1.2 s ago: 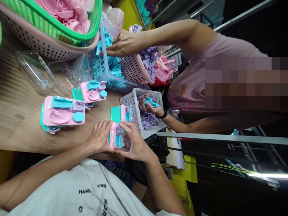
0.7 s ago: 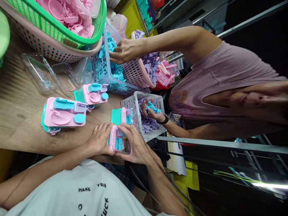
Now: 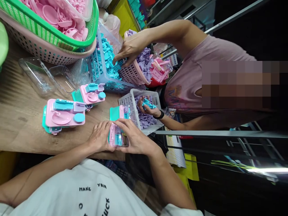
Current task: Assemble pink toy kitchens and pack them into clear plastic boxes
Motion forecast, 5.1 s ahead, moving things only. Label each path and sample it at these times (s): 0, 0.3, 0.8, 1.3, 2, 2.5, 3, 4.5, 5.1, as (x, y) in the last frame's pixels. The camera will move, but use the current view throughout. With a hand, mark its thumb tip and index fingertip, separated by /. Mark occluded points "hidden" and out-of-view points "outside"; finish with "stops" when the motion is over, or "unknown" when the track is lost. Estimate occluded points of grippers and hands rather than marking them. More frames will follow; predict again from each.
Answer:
pink and teal toy kitchen: (115, 135) (115, 135) (116, 137) (116, 137) (117, 137) (115, 136) (106, 126) (125, 136) (116, 140)
clear plastic cover: (122, 136) (125, 136) (123, 137) (122, 137) (121, 136) (122, 137) (117, 132) (136, 143) hidden
clear plastic cover: (38, 77) (38, 77) (38, 77) (38, 77) (38, 77) (38, 77) (38, 77) hidden (38, 89)
left hand: (114, 148)/(113, 124) (117, 149)/(114, 125) (115, 148)/(115, 125) (115, 148)/(115, 127) (114, 148)/(114, 126) (114, 147)/(114, 124) (108, 142)/(112, 119) (142, 208)/(154, 169) (23, 84)/(48, 75)
right hand: (117, 147)/(112, 122) (121, 149)/(116, 123) (117, 146)/(116, 123) (117, 147)/(115, 124) (119, 145)/(109, 125) (116, 148)/(113, 123) (113, 144)/(131, 123) (139, 164)/(140, 164) (117, 144)/(115, 147)

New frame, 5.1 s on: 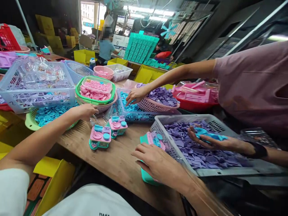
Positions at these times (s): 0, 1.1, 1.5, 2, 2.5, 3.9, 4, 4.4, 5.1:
pink and teal toy kitchen: (150, 170) (157, 170) stops
pink and teal toy kitchen: (118, 126) (118, 126) (118, 126) (118, 126) (118, 126) (124, 136) stops
clear plastic cover: (93, 120) (140, 143) (129, 150) (143, 151) (130, 147) (124, 132) (123, 132) stops
left hand: (89, 119)/(97, 115) (138, 135)/(134, 130) (112, 134)/(107, 121) (123, 149)/(117, 131) (124, 146)/(123, 127) (126, 150)/(126, 129) stops
right hand: (139, 160)/(136, 161) (126, 151)/(150, 129) (120, 163)/(131, 140) (144, 165)/(144, 138) unknown

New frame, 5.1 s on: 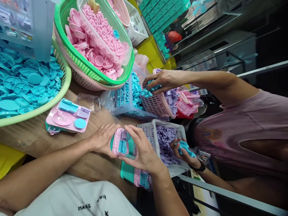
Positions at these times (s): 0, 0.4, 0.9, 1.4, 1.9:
right hand: (119, 154)/(124, 127) (120, 155)/(122, 130) (121, 155)/(119, 131) (122, 154)/(115, 129) (121, 154)/(116, 128)

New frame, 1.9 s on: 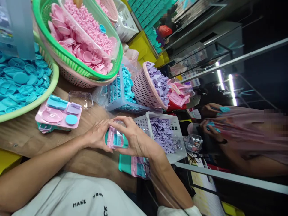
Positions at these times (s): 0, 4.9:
pink and teal toy kitchen: (114, 136) (127, 118)
clear plastic cover: (120, 136) (132, 117)
right hand: (114, 148)/(107, 123) outside

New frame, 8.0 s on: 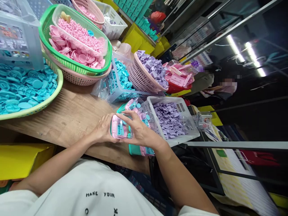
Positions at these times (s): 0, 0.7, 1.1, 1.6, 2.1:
clear plastic cover: (125, 127) (123, 126) (122, 127) (119, 126) (117, 127)
right hand: (119, 140)/(115, 114) (119, 137)/(110, 113) (118, 139)/(114, 115) (120, 140)/(114, 117) (119, 139)/(109, 116)

